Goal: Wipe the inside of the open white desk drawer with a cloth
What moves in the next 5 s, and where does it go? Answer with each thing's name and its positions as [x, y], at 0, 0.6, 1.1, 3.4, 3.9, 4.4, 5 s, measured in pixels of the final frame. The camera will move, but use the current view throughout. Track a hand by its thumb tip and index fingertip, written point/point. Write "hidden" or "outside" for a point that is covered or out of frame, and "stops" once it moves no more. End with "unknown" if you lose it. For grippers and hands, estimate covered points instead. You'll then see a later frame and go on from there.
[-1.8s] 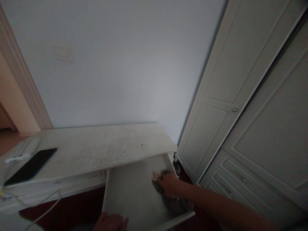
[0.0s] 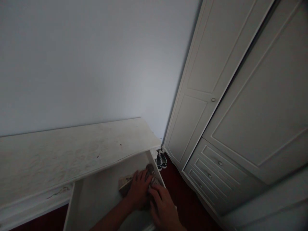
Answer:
gray patterned cloth: [139, 185] [113, 197] [132, 197] [75, 208] [117, 216] [155, 224] [158, 159]
left hand: [150, 194]/[152, 175] [110, 211]/[125, 190] [138, 207]/[143, 193] [75, 209]/[74, 199] unknown
right hand: [153, 204]/[147, 190] [153, 202]/[150, 204] [151, 199]/[151, 204] [152, 199]/[154, 207] [152, 200]/[153, 207] [170, 192]/[163, 198] [155, 208]/[154, 209]

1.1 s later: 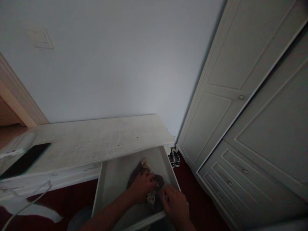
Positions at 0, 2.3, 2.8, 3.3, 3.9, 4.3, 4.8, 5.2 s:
gray patterned cloth: [146, 186] [102, 183] [133, 198] [167, 214] [171, 156] [181, 190] [160, 165] [160, 162]
left hand: [151, 196]/[156, 185] [102, 184]/[102, 177] unknown
right hand: [164, 192]/[163, 196] [165, 192]/[166, 199] [165, 193]/[166, 200] [183, 188]/[175, 193] [168, 200]/[167, 200] [161, 207]/[164, 211] [162, 207]/[164, 213] [162, 204]/[165, 213]

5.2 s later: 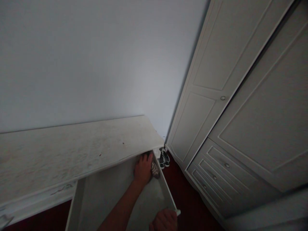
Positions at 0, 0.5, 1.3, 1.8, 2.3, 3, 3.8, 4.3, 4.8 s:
gray patterned cloth: [149, 167] [158, 193] [105, 226] [107, 186] [140, 170] [136, 209] [139, 185] [140, 173] [133, 207]
left hand: [147, 164]/[150, 155] [160, 195]/[159, 182] [105, 226]/[114, 218] [106, 182]/[119, 170] [141, 169]/[147, 160] [142, 227]/[151, 209] unknown
right hand: [153, 217]/[156, 226] [154, 219]/[154, 224] [153, 218]/[155, 229] [154, 217]/[153, 224] [154, 216]/[153, 225] [153, 218]/[154, 219] [155, 218]/[153, 223] [155, 218]/[153, 220] [155, 219]/[153, 218]

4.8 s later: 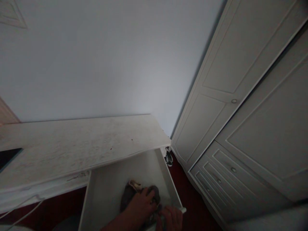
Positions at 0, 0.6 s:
gray patterned cloth: [140, 200] [114, 199]
left hand: [153, 210]/[156, 206] [106, 201]/[123, 189]

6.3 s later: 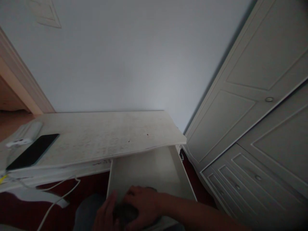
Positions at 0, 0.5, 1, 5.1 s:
gray patterned cloth: [130, 210] [131, 208] [133, 186] [141, 174]
right hand: outside/[118, 205] outside/[113, 213] [123, 183]/[121, 174] [137, 194]/[135, 173]

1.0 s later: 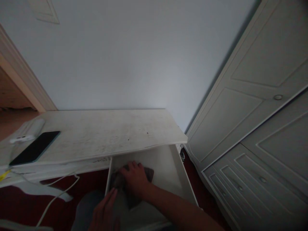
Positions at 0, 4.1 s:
gray patterned cloth: [132, 184] [141, 172]
left hand: [115, 212]/[116, 192] [118, 210]/[123, 194]
right hand: [122, 180]/[121, 171] [137, 192]/[134, 170]

